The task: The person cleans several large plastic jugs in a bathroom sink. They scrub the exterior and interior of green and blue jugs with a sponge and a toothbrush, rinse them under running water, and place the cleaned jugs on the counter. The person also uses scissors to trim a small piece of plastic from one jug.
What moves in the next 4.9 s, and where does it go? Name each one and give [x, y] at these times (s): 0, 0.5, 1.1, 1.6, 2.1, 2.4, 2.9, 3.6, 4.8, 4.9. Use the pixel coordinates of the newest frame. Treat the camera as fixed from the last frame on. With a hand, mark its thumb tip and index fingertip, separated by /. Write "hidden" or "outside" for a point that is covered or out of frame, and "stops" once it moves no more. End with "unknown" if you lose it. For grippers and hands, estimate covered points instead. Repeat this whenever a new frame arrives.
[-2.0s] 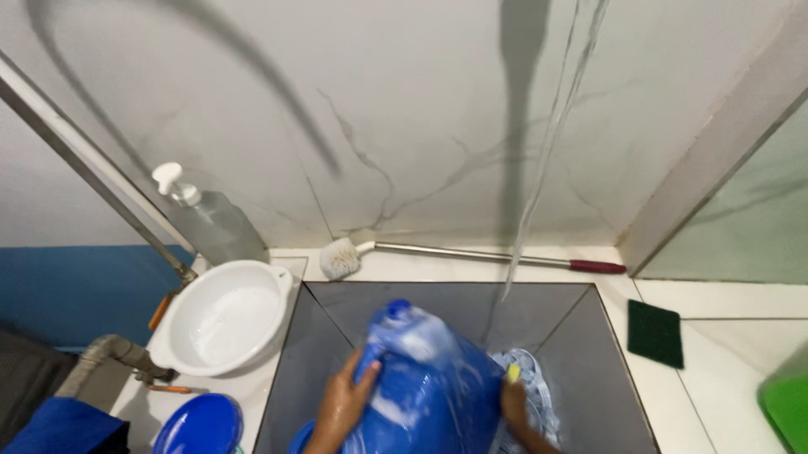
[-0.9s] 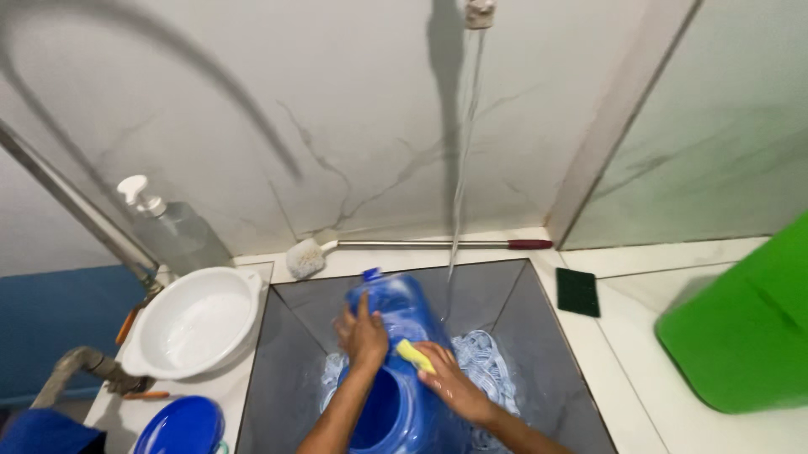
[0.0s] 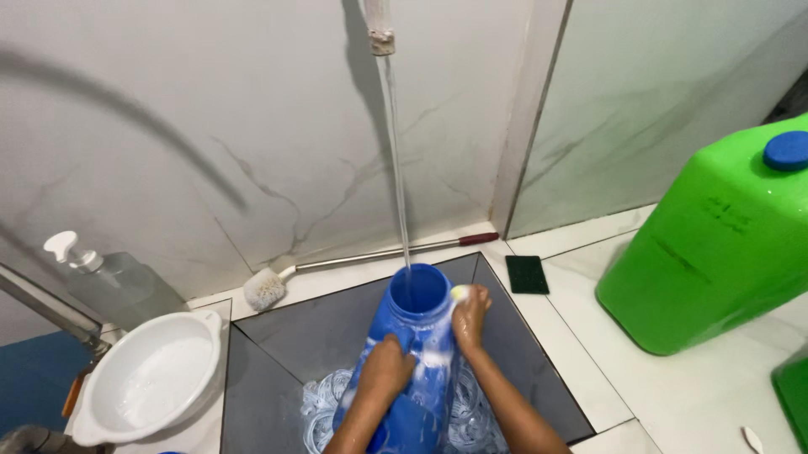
blue plastic jug: [410, 366] [394, 400] [375, 406] [372, 391] [400, 381] [399, 395] [384, 389] [397, 379] [414, 422] [414, 421]
yellow and green sponge: [460, 294] [424, 330] [451, 351] [439, 361] [378, 312] [414, 321] [395, 303] [147, 418] stops
left hand: [409, 356]/[393, 348] [336, 449]/[327, 421] outside/[293, 445] [313, 419]/[305, 435] [402, 363]/[386, 356] [395, 371]/[386, 358] [394, 373]/[386, 362] [382, 363]/[379, 362] [407, 374]/[389, 361] [411, 364]/[393, 355]
right hand: [463, 303]/[465, 288] [430, 334]/[426, 329] [452, 348]/[458, 341] [419, 359]/[428, 356] [378, 317]/[381, 294] [395, 288]/[401, 301] [391, 263]/[390, 280] [217, 370]/[220, 356] [423, 277]/[418, 284] [422, 268]/[415, 280]

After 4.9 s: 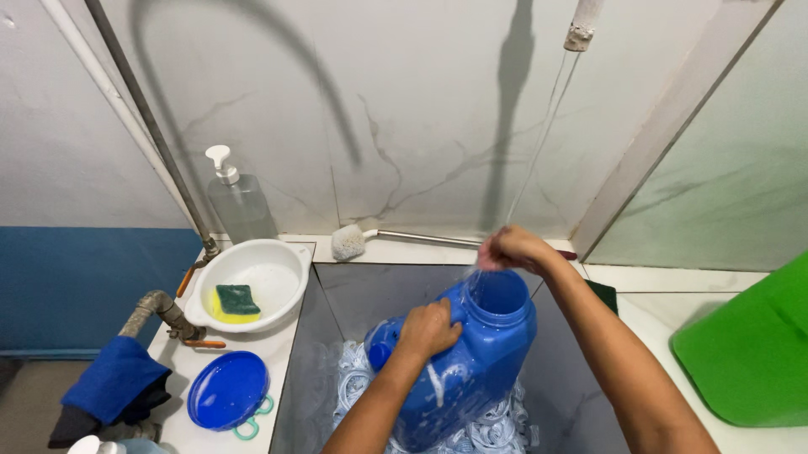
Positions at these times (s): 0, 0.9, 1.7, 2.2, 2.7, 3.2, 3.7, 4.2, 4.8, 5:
blue plastic jug: [461, 366] [492, 340] [452, 349] [517, 366] [579, 387] [686, 425] stops
left hand: [459, 324]/[444, 312] [503, 289]/[504, 281] [417, 318]/[401, 308] [512, 339]/[493, 322] [538, 382]/[525, 366] outside outside outside outside outside
right hand: [491, 243]/[482, 252] [497, 246]/[490, 261] [482, 248]/[477, 255] [515, 283]/[509, 284] outside outside outside outside outside outside

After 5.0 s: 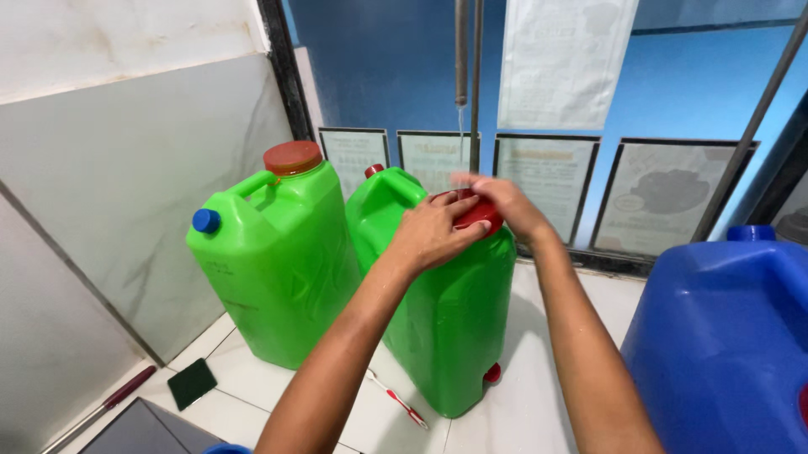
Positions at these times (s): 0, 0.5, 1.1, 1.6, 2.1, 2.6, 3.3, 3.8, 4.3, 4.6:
dark red screw lid: [471, 213] [464, 213] [465, 218] [471, 224] [474, 225] [484, 224] stops
red and white toothbrush: [398, 399] [398, 399] [398, 399] [398, 399] [396, 384] [342, 233] [388, 208] [385, 194] [394, 195] [400, 204]
left hand: [485, 228]/[476, 193] [438, 201]/[458, 184] [449, 215]/[406, 210] [408, 191]/[378, 190] [413, 387]/[408, 391] [345, 259]/[346, 243] [384, 212]/[382, 213] [380, 202]/[379, 201] [388, 204]/[386, 204] [392, 215]/[390, 216]
right hand: [486, 181]/[463, 178] [466, 215]/[479, 200] [491, 173]/[481, 183] [504, 198]/[509, 219] [432, 213]/[464, 192] [440, 226]/[462, 190] stops

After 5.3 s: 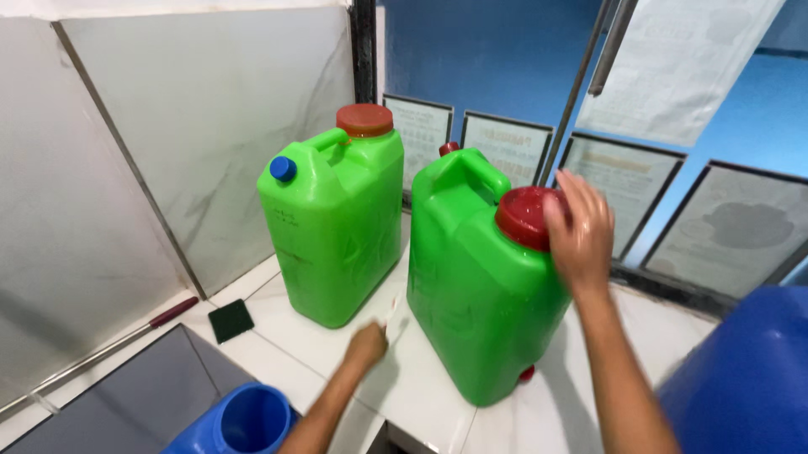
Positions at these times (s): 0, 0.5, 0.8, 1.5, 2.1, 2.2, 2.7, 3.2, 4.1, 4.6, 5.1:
darker green jug with small red spout cap: [486, 284] [497, 282] [472, 258] [438, 203] [423, 164] stops
light green jug with small blue cap: [335, 221] [335, 221] [333, 227] [317, 248] [332, 258] [337, 257] [357, 255] [362, 253] [458, 294] [462, 307] [357, 347]
orange-red screw lid: [364, 119] [364, 119] [364, 119] [364, 119] [399, 197] [416, 208] [466, 297] [550, 311] [593, 390] [572, 377] [572, 377]
red and white toothbrush: [388, 315] [380, 371] stops
left hand: [386, 331]/[378, 339] [361, 272]/[360, 268] [317, 147]/[304, 123] [286, 179]/[272, 171] [326, 215]/[322, 203] [344, 211]/[345, 206] [432, 244]/[423, 248] [393, 206]/[389, 209] [437, 212]/[438, 189] [441, 212]/[442, 190] [385, 221]/[405, 185]
right hand: [546, 202]/[559, 174] [482, 345]/[535, 324] [438, 309]/[481, 290] [408, 249]/[414, 221] [387, 210]/[411, 169] [399, 226]/[425, 175] [473, 279]/[461, 268] [536, 319]/[581, 270] [540, 365]/[564, 358] [542, 279]/[524, 273] [546, 280]/[541, 276]

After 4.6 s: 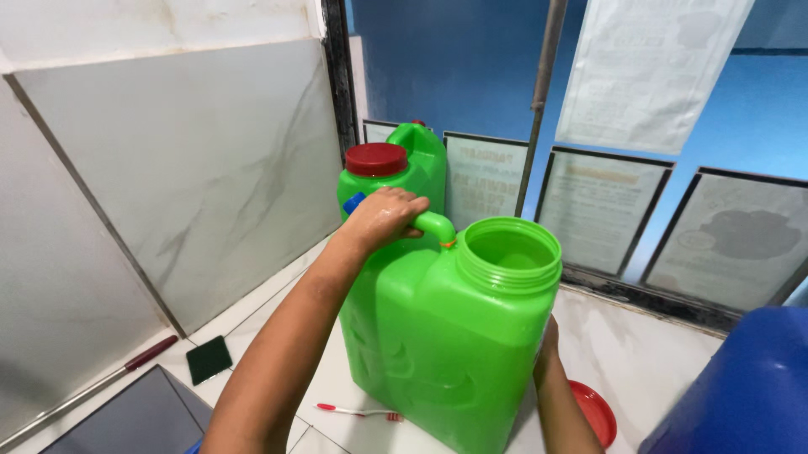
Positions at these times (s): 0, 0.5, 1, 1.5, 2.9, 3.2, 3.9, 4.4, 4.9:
light green jug with small blue cap: [442, 340] [301, 379] stops
red and white toothbrush: [359, 412] [359, 412] [359, 412] [359, 412] [235, 393] outside outside outside [150, 432]
left hand: [418, 236]/[417, 213] [353, 252]/[370, 213] outside outside outside outside outside outside outside
right hand: [534, 299]/[515, 293] [537, 301]/[531, 296] [416, 379]/[414, 374] [112, 410]/[103, 423] [271, 404]/[267, 385] outside outside outside [220, 429]/[207, 419]

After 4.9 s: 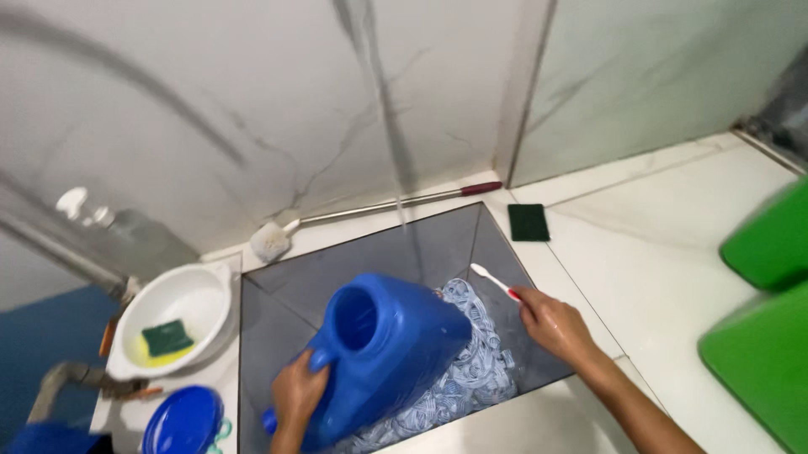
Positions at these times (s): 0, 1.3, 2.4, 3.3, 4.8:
blue plastic jug: [376, 359] [367, 397] [296, 357] [256, 351] [240, 349]
red and white toothbrush: [500, 285] hidden [569, 292] [569, 292] hidden
scissors with mint green handles: [218, 436] [218, 436] [403, 233] [426, 277] [406, 267]
left hand: [326, 357]/[315, 351] [348, 392]/[340, 391] [208, 358]/[193, 338] [95, 342]/[84, 342] [71, 358]/[62, 350]
right hand: [521, 307]/[511, 290] [289, 370]/[289, 371] [417, 245]/[418, 232] [446, 278]/[439, 270] [431, 259]/[426, 249]

